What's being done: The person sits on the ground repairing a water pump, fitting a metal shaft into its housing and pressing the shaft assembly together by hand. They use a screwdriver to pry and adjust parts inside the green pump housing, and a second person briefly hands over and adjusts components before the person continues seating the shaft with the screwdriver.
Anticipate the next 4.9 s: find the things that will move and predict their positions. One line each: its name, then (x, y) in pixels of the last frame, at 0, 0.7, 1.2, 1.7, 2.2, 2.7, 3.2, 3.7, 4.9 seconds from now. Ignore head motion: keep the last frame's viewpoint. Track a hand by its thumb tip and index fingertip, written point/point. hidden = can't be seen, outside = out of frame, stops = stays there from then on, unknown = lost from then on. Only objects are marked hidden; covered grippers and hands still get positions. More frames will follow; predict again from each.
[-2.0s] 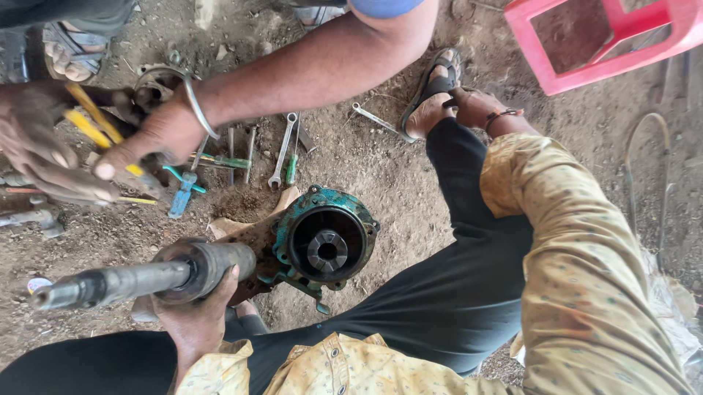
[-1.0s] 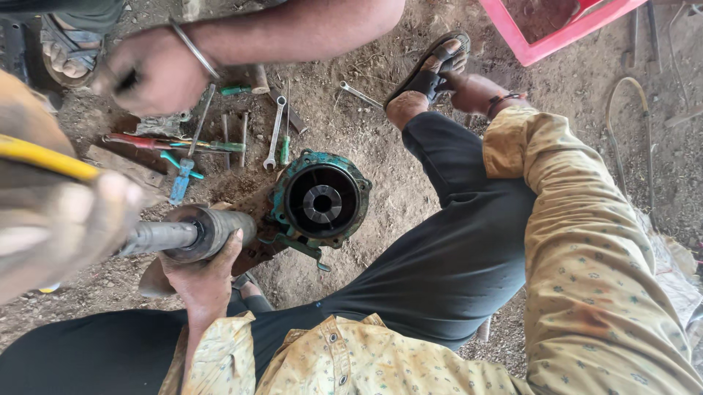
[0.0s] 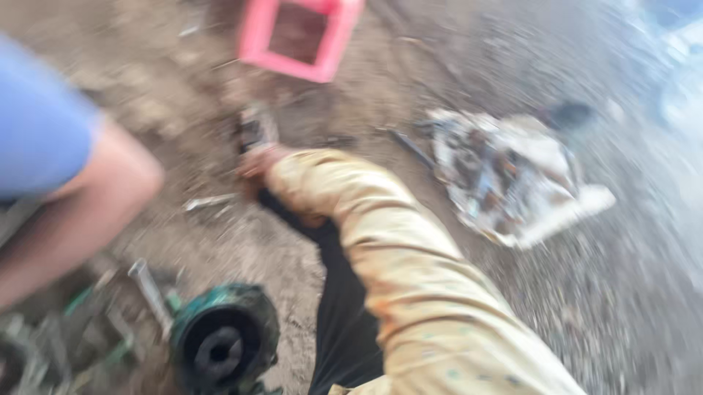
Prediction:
left hand: (154, 363)/(81, 390) outside outside outside outside outside outside outside outside
right hand: (256, 180)/(238, 177) (238, 175)/(225, 164) (260, 153)/(252, 141) (248, 150)/(228, 129) (234, 156)/(224, 149) (213, 155)/(204, 148) (192, 174)/(180, 164) (194, 167)/(178, 168) (199, 224)/(200, 222)

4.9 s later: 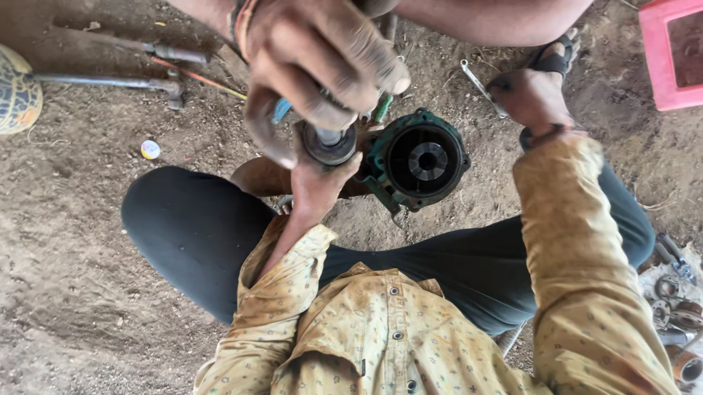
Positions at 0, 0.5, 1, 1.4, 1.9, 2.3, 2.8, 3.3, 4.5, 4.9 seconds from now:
metal shaft with cylindrical bearing assembly: (330, 136) (327, 134) (323, 131) (330, 127) (336, 109) (330, 119) (328, 119) (332, 112) (344, 100) (353, 103)
green-handled screwdriver: (386, 100) (421, 98) (466, 96) (511, 94) (419, 161) (419, 154) (408, 167) (405, 164) (415, 155) (431, 150)
left hand: (352, 160)/(319, 130) (421, 17)/(403, 43) (372, 94)/(358, 56) (356, 159)/(327, 122) (358, 148)/(312, 112) (357, 144)/(311, 113) (352, 144)/(307, 113) (351, 140)/(307, 110) (363, 142)/(313, 115) (378, 147)/(321, 104)
right hand: (495, 89)/(491, 88) (394, 79)/(377, 66) (399, 83)/(392, 73) (491, 105)/(493, 93) (423, 201)/(387, 175) (425, 201)/(385, 171) (399, 212)/(375, 185) (393, 221)/(371, 192) (397, 203)/(379, 181) (419, 190)/(399, 171)

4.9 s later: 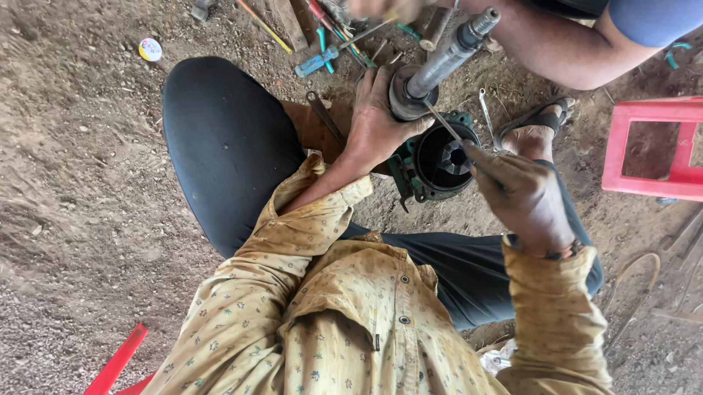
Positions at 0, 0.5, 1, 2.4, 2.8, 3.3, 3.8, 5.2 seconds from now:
metal shaft with cylindrical bearing assembly: (429, 76) (427, 76) (426, 79) (433, 80) (434, 81) (431, 88) (434, 93) (417, 84)
green-handled screwdriver: (466, 147) (459, 144) (458, 146) (480, 133) (475, 141) (468, 148) (448, 145) (435, 163)
left hand: (431, 125)/(401, 65) (420, 115)/(401, 59) (417, 109)/(404, 65) (427, 126)/(415, 70) (427, 128)/(417, 74) (427, 128)/(414, 76) (433, 132)/(422, 79) (418, 126)/(396, 67)
right hand: (478, 168)/(470, 145) (462, 163)/(461, 138) (460, 166)/(460, 138) (492, 151)/(478, 125) (481, 155)/(474, 134) (475, 166)/(468, 142) (456, 164)/(452, 136) (428, 177)/(440, 150)

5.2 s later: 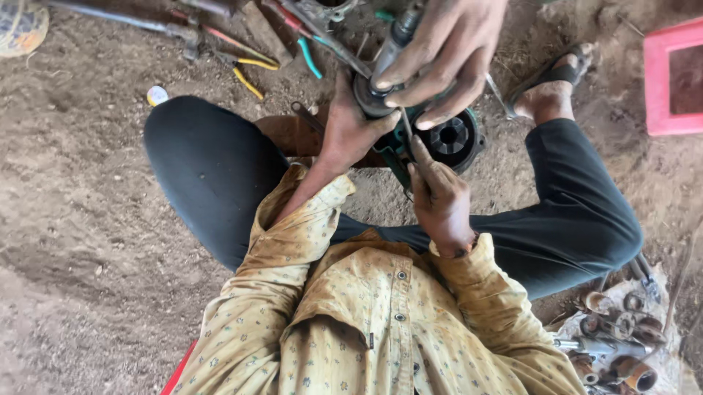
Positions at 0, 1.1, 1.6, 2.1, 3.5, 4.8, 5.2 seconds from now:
metal shaft with cylindrical bearing assembly: (384, 71) (393, 70) (398, 72) (397, 70) (373, 71) (361, 88) (353, 99)
green-handled screwdriver: (414, 148) (413, 143) (421, 154) (418, 150) (415, 155) (401, 154) (407, 182)
left hand: (396, 113)/(361, 59) (401, 113)/(362, 55) (404, 112)/(369, 61) (403, 108)/(369, 59) (387, 120)/(368, 81) (381, 118)/(374, 87) (381, 123)/(369, 84)
right hand: (412, 164)/(415, 134) (412, 167)/(416, 138) (419, 164)/(422, 133) (415, 158)/(417, 129) (421, 174)/(417, 135) (394, 156)/(401, 125) (405, 195)/(407, 160)

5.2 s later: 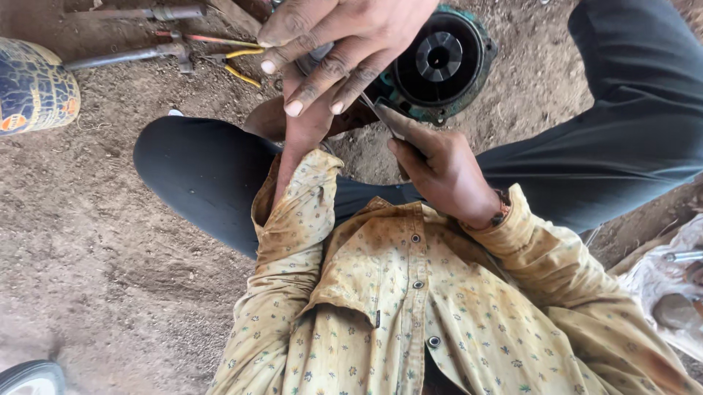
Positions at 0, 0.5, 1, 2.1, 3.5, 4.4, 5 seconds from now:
metal shaft with cylindrical bearing assembly: (313, 53) (321, 64) (322, 24) outside (323, 10) (315, 62) (322, 59)
green-handled screwdriver: (390, 129) (377, 130) (389, 129) (390, 78) (423, 83) (364, 60) (366, 48)
left hand: (353, 68)/(325, 28) (354, 74)/(312, 24) (363, 53)/(301, 0) (368, 33)/outside (372, 48)/outside (355, 100)/(327, 37) (360, 96)/(307, 24)
right hand: (392, 145)/(382, 104) (387, 151)/(375, 107) (397, 126)/(389, 116) (409, 109)/(418, 116) (419, 93)/(420, 60) (363, 53)/(339, 37) (362, 46)/(339, 41)

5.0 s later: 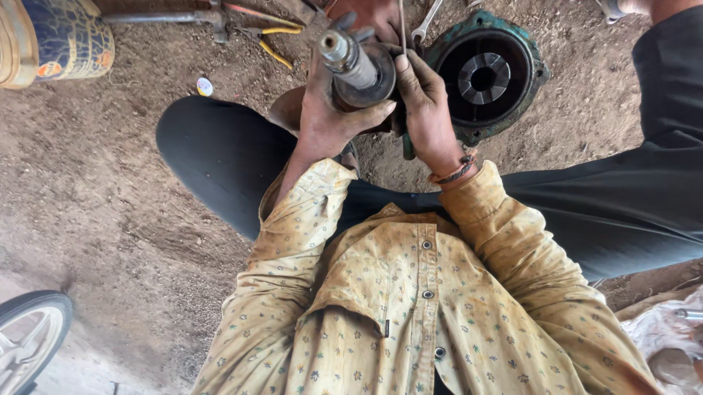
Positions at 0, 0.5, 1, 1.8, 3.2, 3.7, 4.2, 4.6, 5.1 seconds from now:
metal shaft with cylindrical bearing assembly: (358, 70) (361, 87) (365, 82) (369, 68) hidden hidden (388, 83) (389, 45) (399, 51)
green-handled screwdriver: (404, 64) (402, 58) (405, 56) (414, 53) (426, 146) (429, 146) (411, 156) (418, 145) (461, 142)
left hand: (390, 111)/(348, 32) (404, 103)/(360, 52) (402, 117)/(370, 48) (409, 107)/(364, 44) unknown
right hand: (400, 62)/(378, 52) (400, 63)/(378, 57) (400, 62)/(381, 61) (412, 55)/(395, 60) (421, 151)/(409, 113) (424, 147)/(411, 111) (409, 163)/(402, 123) (416, 156)/(409, 119) (461, 153)/(452, 115)

